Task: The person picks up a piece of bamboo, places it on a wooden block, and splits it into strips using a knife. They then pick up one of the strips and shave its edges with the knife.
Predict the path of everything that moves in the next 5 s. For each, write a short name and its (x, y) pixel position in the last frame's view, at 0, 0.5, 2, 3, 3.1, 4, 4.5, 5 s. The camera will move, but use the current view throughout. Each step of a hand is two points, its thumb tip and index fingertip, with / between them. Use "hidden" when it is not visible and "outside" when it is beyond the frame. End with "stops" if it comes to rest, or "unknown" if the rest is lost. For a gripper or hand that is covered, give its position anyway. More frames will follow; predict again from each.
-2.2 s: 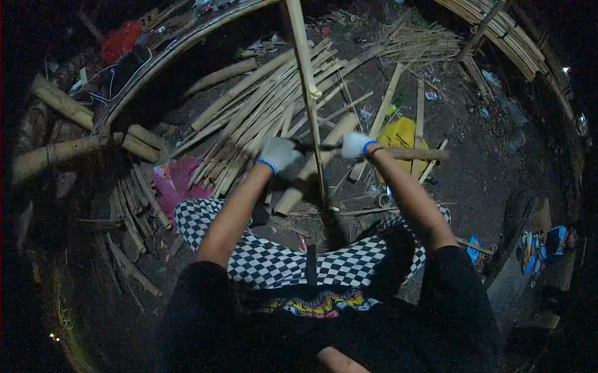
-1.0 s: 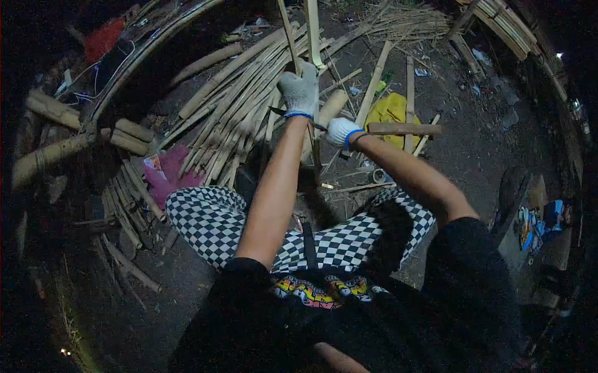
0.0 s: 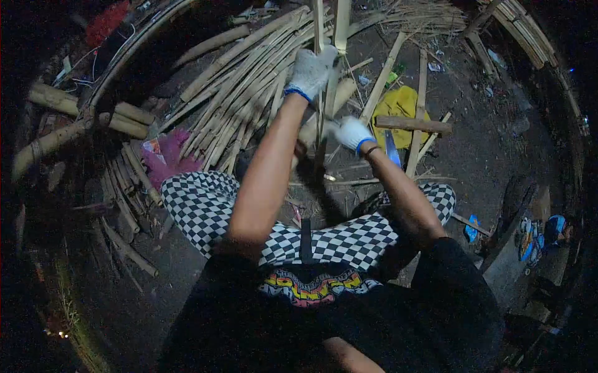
large dark-bladed knife: (328, 125) (322, 153) (315, 158) (314, 157) (312, 155) (316, 155) (325, 149) (347, 155)
bamboo slat: (331, 54) (330, 62) (335, 75) (309, 74) (306, 68) (331, 61) (352, 67) (315, 52)
left hand: (330, 51)/(325, 64) (339, 53)/(325, 72) (325, 79)/(330, 69) (308, 66)/(293, 65) (276, 53)/(285, 55) (335, 42)/(327, 69) (359, 48)/(347, 72) (331, 44)/(322, 54)
right hand: (327, 124)/(342, 132) (321, 162)/(334, 165) (332, 161)/(336, 158) (315, 165)/(321, 168) (315, 164)/(319, 166) (314, 155)/(325, 158) (328, 153)/(335, 152) (348, 161)/(359, 164)

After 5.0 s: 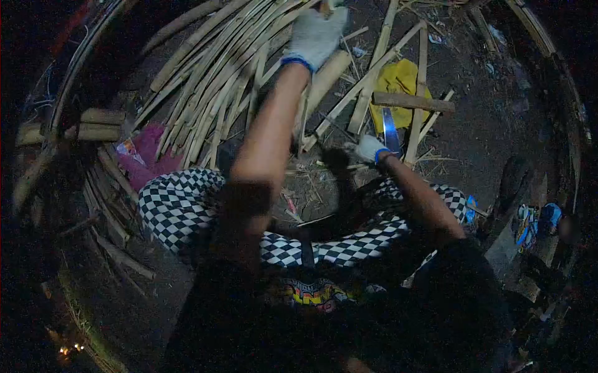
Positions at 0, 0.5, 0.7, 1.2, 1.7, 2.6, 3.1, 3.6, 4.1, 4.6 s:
large dark-bladed knife: (349, 140) (395, 82) (429, 68) (450, 67) (448, 64) (422, 52) (409, 48) (399, 58) (413, 71) (434, 74)
bamboo slat: (322, 23) (385, 42) (400, 51) (396, 58) (391, 59) (402, 50) (365, 7) (268, 31) (345, 18) (345, 18)
bamboo slat: (375, 67) (375, 67) (375, 67) (375, 67) (375, 67) (375, 67) (375, 67) (375, 67) (375, 67) (391, 44)
left hand: (344, 15)/(331, 26) (341, 115)/(317, 92) (339, 133)/(329, 111) (328, 131)/(321, 126) (335, 137)/(328, 133) (332, 120)/(326, 116) (259, 97)/(247, 88) (199, 107)/(177, 88) (363, 119)/(354, 110) (366, 116)/(354, 110)
right hand: (351, 147)/(363, 150) (384, 106)/(389, 120) (416, 88)/(411, 105) (435, 85)/(430, 97) (433, 81)/(429, 90) (408, 64)/(405, 78) (393, 58)/(390, 72) (384, 65)/(382, 80) (396, 69)/(397, 80) (420, 71)/(418, 80)

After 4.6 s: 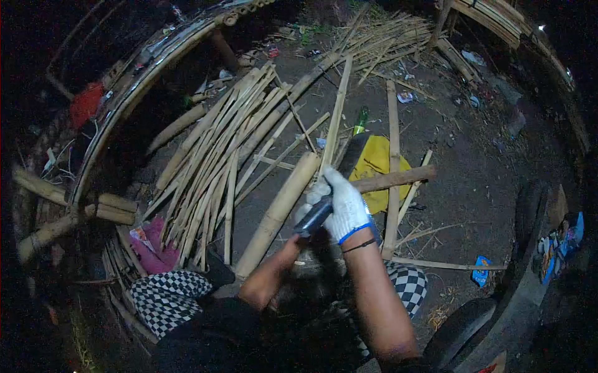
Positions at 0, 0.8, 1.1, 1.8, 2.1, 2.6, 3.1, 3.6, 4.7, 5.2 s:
large dark-bladed knife: (349, 162) (282, 162) (270, 168) (275, 171) hidden hidden hidden hidden hidden hidden
bamboo slat: (335, 126) (231, 56) (158, 101) (129, 136) (113, 174) (111, 189) (117, 186) (107, 186) (99, 242) (150, 177)
left hand: (317, 218)/(305, 214) (291, 248)/(271, 231) (172, 125)/(181, 115) (91, 66)/(109, 58) (87, 92)/(105, 103) (84, 112)/(104, 119) (92, 109)/(118, 114) (118, 136)/(144, 146) (245, 238)/(248, 236) unknown
right hand: (329, 166)/(327, 181) (259, 182)/(268, 171) (261, 200)/(263, 188) (284, 193)/(282, 193) unknown

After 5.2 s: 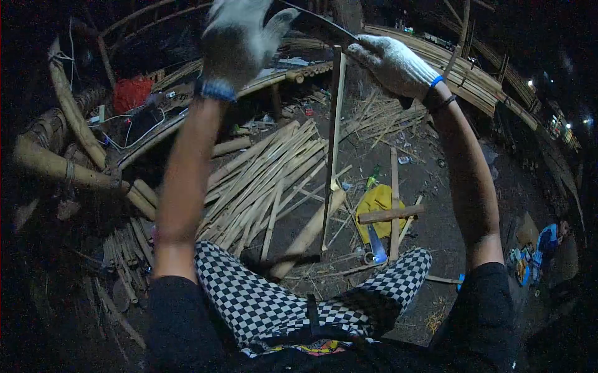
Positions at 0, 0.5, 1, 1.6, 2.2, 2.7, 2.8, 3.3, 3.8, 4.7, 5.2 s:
large dark-bladed knife: (325, 24) (328, 30) (335, 40) (323, 74) (318, 131) (310, 138) (310, 140) (320, 160) (342, 167) (315, 169) (320, 161)
bamboo slat: (334, 149) (332, 146) (338, 132) (325, 145) (321, 153) (314, 159) (314, 163) (324, 166) (344, 171) (322, 170) (324, 165)
left hand: (290, 19)/(272, 0) (309, 19)/(283, 25) (304, 32)/(283, 48) (301, 80)/(299, 64) (304, 130)/(293, 117) (294, 146)/(281, 137) (292, 145)/(281, 136) (304, 158)/(290, 155) (324, 148)/(312, 152) (301, 159)/(292, 154) (331, 206)/(327, 200)
right hand: (354, 49)/(351, 48) (364, 28)/(363, 46) (368, 47)/(373, 60) (343, 89)/(354, 84) (343, 132)/(343, 118) (328, 145)/(340, 139) (327, 143)/(336, 136) (339, 161)/(338, 158) (361, 170)/(361, 171) (336, 175)/(341, 179) (330, 177)/(339, 183)

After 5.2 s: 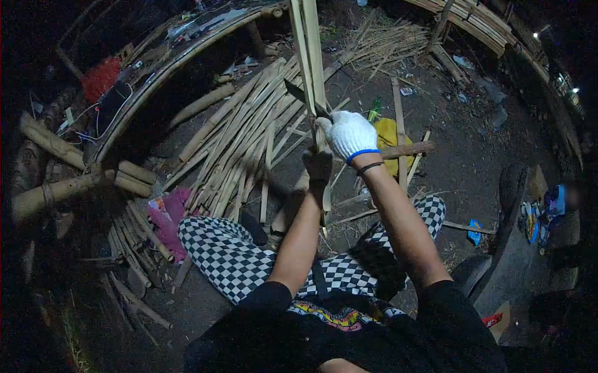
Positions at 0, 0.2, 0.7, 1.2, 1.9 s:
large dark-bladed knife: (308, 101) (304, 110) (331, 118) (342, 115) (329, 109)
bamboo slat: (316, 104) (322, 113) (331, 109) (343, 112) (329, 121)
left hand: (329, 150)/(324, 144) (328, 153)/(331, 151) (335, 95)/(302, 88) (352, 45)/(335, 49) (335, 35)/(328, 45)
right hand: (323, 119)/(336, 125) (338, 126)/(345, 122) (341, 139)/(347, 141) (346, 133)/(363, 145) (344, 121)/(351, 120)

